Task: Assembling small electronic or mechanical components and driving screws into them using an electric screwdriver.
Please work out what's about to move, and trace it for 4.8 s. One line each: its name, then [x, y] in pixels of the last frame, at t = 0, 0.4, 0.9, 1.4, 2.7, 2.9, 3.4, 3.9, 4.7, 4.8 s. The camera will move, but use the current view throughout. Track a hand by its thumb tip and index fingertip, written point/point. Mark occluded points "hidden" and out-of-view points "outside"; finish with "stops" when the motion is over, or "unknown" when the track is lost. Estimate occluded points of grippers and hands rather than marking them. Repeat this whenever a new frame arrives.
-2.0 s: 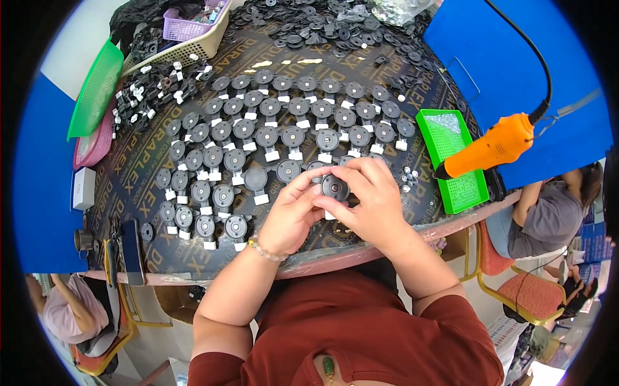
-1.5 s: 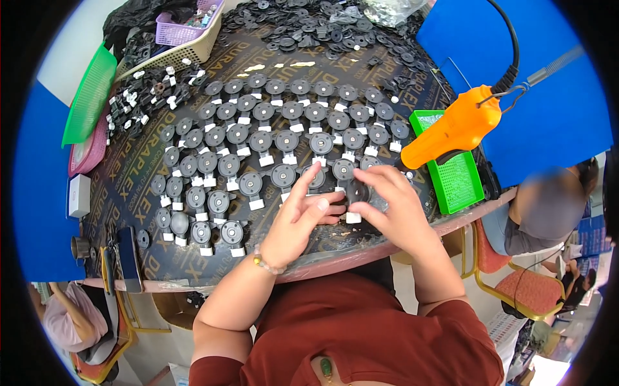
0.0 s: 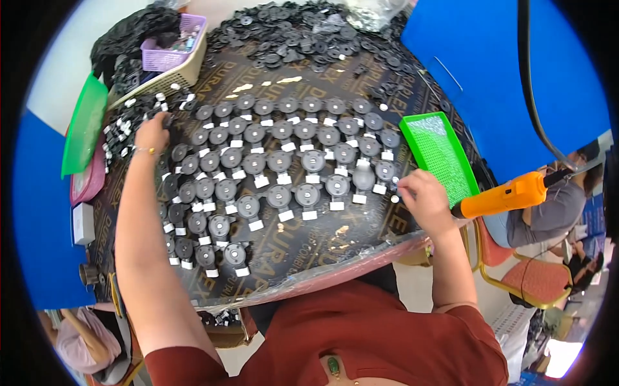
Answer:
black base with white connector: [166, 121] [191, 126] [313, 203] [312, 207] [306, 213] [308, 209] [294, 203] [289, 201] [318, 224] [319, 224]
round black disc cover: hidden hidden hidden hidden [318, 67] [322, 65] [314, 89] [351, 230] [324, 208] [324, 208]
small round metal insert: [395, 199] [393, 198] [378, 201] [322, 201] hidden hidden hidden hidden hidden hidden
left hand: [159, 132]/[162, 115] [190, 134]/[187, 107] [317, 209]/[313, 182] [317, 214]/[315, 185] [313, 210]/[315, 193] [313, 206]/[314, 191] [299, 197]/[298, 182] [289, 196]/[287, 179] [308, 205]/[319, 191] [308, 206]/[319, 190]
right hand: [401, 189]/[402, 186] [398, 203]/[396, 197] [384, 206]/[386, 199] [332, 205]/[325, 194] [332, 63]/[327, 59] [333, 70]/[331, 67] [327, 88]/[325, 89] [366, 239]/[362, 231] [332, 226]/[318, 194] [332, 225]/[318, 194]

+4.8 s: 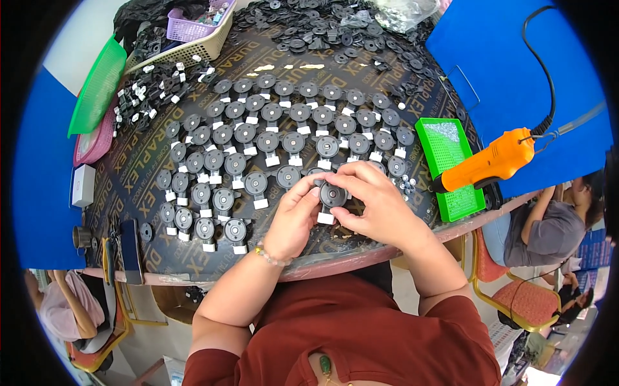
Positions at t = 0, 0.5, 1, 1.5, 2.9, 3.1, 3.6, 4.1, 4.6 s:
black base with white connector: [327, 208] [284, 241] [272, 235] [272, 235] hidden hidden hidden hidden hidden
round black disc cover: [334, 193] [285, 225] [270, 221] [270, 221] hidden hidden hidden hidden hidden
black base with white connector: hidden hidden hidden [154, 91] [306, 173] [323, 186] [334, 194] [320, 182] [309, 170]
small round metal insert: hidden hidden hidden hidden [398, 201] [385, 198] [349, 173] [320, 175] [311, 164]
left hand: [316, 191]/[329, 176] [177, 170]/[178, 139] [190, 101]/[188, 91] [150, 102]/[151, 86] [303, 184]/[298, 151] [319, 196]/[316, 165] [329, 203]/[333, 175] [312, 182]/[315, 161] [311, 178]/[308, 149]
right hand: [338, 212]/[329, 179] [294, 237]/[281, 213] [346, 216]/[344, 198] [401, 198]/[402, 195] [403, 204]/[404, 196] [388, 206]/[388, 196] [362, 183]/[355, 170] [329, 179]/[325, 165] [324, 177]/[321, 168]

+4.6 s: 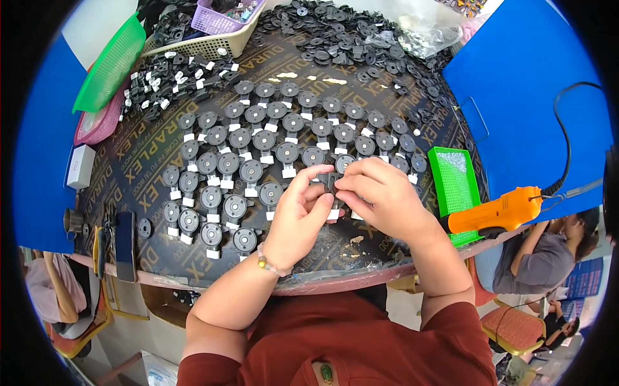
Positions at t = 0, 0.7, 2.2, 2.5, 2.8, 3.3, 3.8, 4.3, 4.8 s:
orange electric screwdriver: [495, 212] [495, 212] [495, 212] [495, 212] [495, 212] [495, 212] [495, 212] [481, 179] [519, 215]
black base with white connector: [330, 188] [328, 193] [327, 193] [326, 186] [324, 185] [337, 207] [347, 217] [353, 250] [347, 260]
round black disc cover: hidden hidden [357, 82] [357, 74] [333, 168] [348, 192] [352, 202] [355, 241] [351, 246]
left hand: [332, 196]/[331, 167] [332, 195]/[332, 177] [321, 187]/[324, 171] [317, 184]/[322, 165] [315, 181]/[317, 164] [331, 193]/[335, 175] [338, 204]/[343, 184] [358, 252]/[362, 236] [351, 252]/[349, 232]
right hand: [345, 198]/[345, 188] [344, 196]/[346, 192] [366, 87]/[362, 81] [356, 76]/[359, 73] [336, 189]/[338, 177] [345, 211]/[357, 174] [351, 221]/[359, 185] [475, 212]/[492, 168] [504, 228]/[503, 192]

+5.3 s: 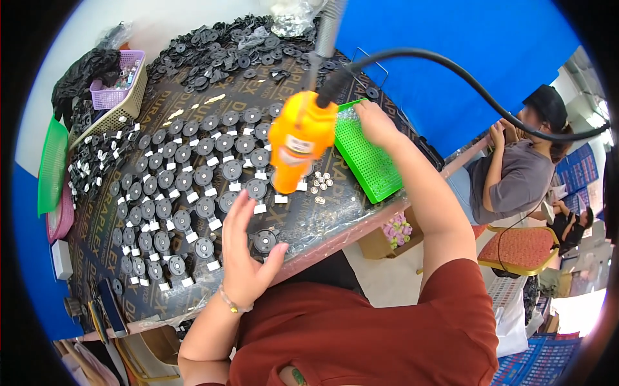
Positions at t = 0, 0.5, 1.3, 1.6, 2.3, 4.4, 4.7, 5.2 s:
orange electric screwdriver: [300, 140] [232, 142] [173, 195] [173, 198] [171, 199] [186, 211] [202, 214] [357, 197]
green screw tray: [367, 154] [367, 154] [374, 133] [371, 122] [360, 119] [394, 152] [364, 152] [353, 145]
left hand: [281, 245]/[253, 203] [261, 186]/[220, 147] [223, 220]/[185, 188] [221, 224]/[184, 194] [223, 228]/[183, 196] [240, 237]/[200, 202] [249, 241]/[213, 205] [314, 244]/[302, 209]
right hand: [366, 118]/[358, 113] [358, 136]/[340, 127] [417, 151]/[415, 146] [416, 141]/[414, 137] [410, 133]/[407, 131] [442, 136]/[439, 136] [407, 165]/[406, 163] [332, 255]/[282, 170]

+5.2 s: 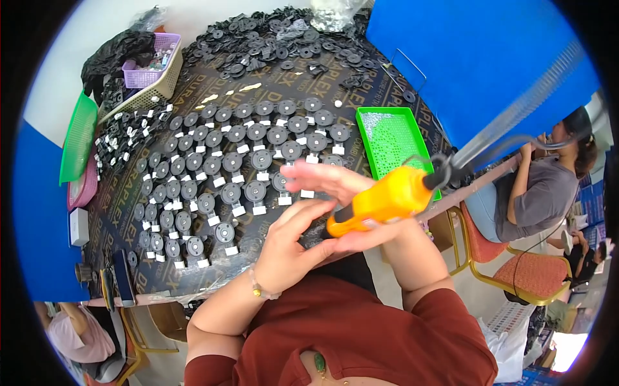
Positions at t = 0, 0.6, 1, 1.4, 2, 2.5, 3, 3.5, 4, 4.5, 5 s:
orange electric screwdriver: [382, 203] [438, 132] [428, 134] [444, 141] [401, 207] [392, 212] [362, 195] [348, 193] [437, 136] [437, 139] [434, 176]
black base with white connector: [295, 243] [300, 240] [304, 240] [304, 240] hidden hidden hidden hidden [307, 240] stops
round black disc cover: [311, 233] [295, 224] [300, 226] stops
left hand: [333, 242]/[326, 207] [300, 240]/[293, 213] [307, 242]/[298, 211] [305, 240]/[293, 211] [308, 242]/[306, 234] [306, 245]/[301, 237] [308, 242]/[296, 215] stops
right hand: [349, 257]/[311, 167] [417, 129]/[417, 119] [405, 133]/[408, 124] [427, 144]/[421, 127] [407, 244]/[358, 195] [399, 253]/[350, 202] [347, 228]/[327, 183] [306, 229]/[304, 190] [415, 134]/[416, 124] [415, 138]/[416, 126] [431, 196]/[403, 153]

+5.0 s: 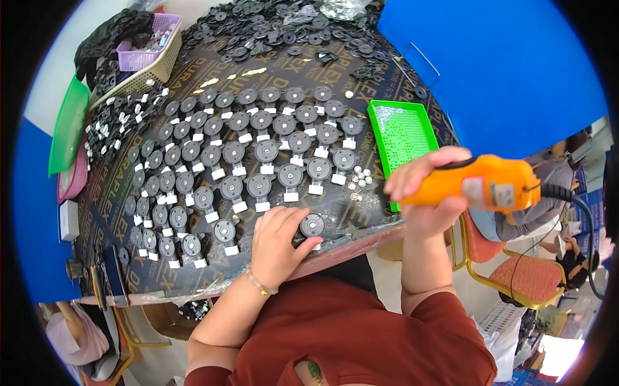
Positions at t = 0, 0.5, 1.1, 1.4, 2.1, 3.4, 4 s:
orange electric screwdriver: [466, 184] [384, 195] [368, 197] [469, 153] [480, 179] [441, 197] [465, 149]
left hand: [316, 240]/[305, 212] [318, 242]/[308, 213] [317, 240]/[307, 219] [320, 239]/[309, 213] [318, 239]/[305, 212] [320, 242]/[304, 207] [280, 245]/[277, 218]
right hand: [464, 205]/[432, 156] [355, 231]/[335, 180] [323, 238]/[315, 188] [447, 156]/[439, 133] [481, 193]/[455, 152] [440, 229]/[395, 169] [444, 151]/[444, 133]

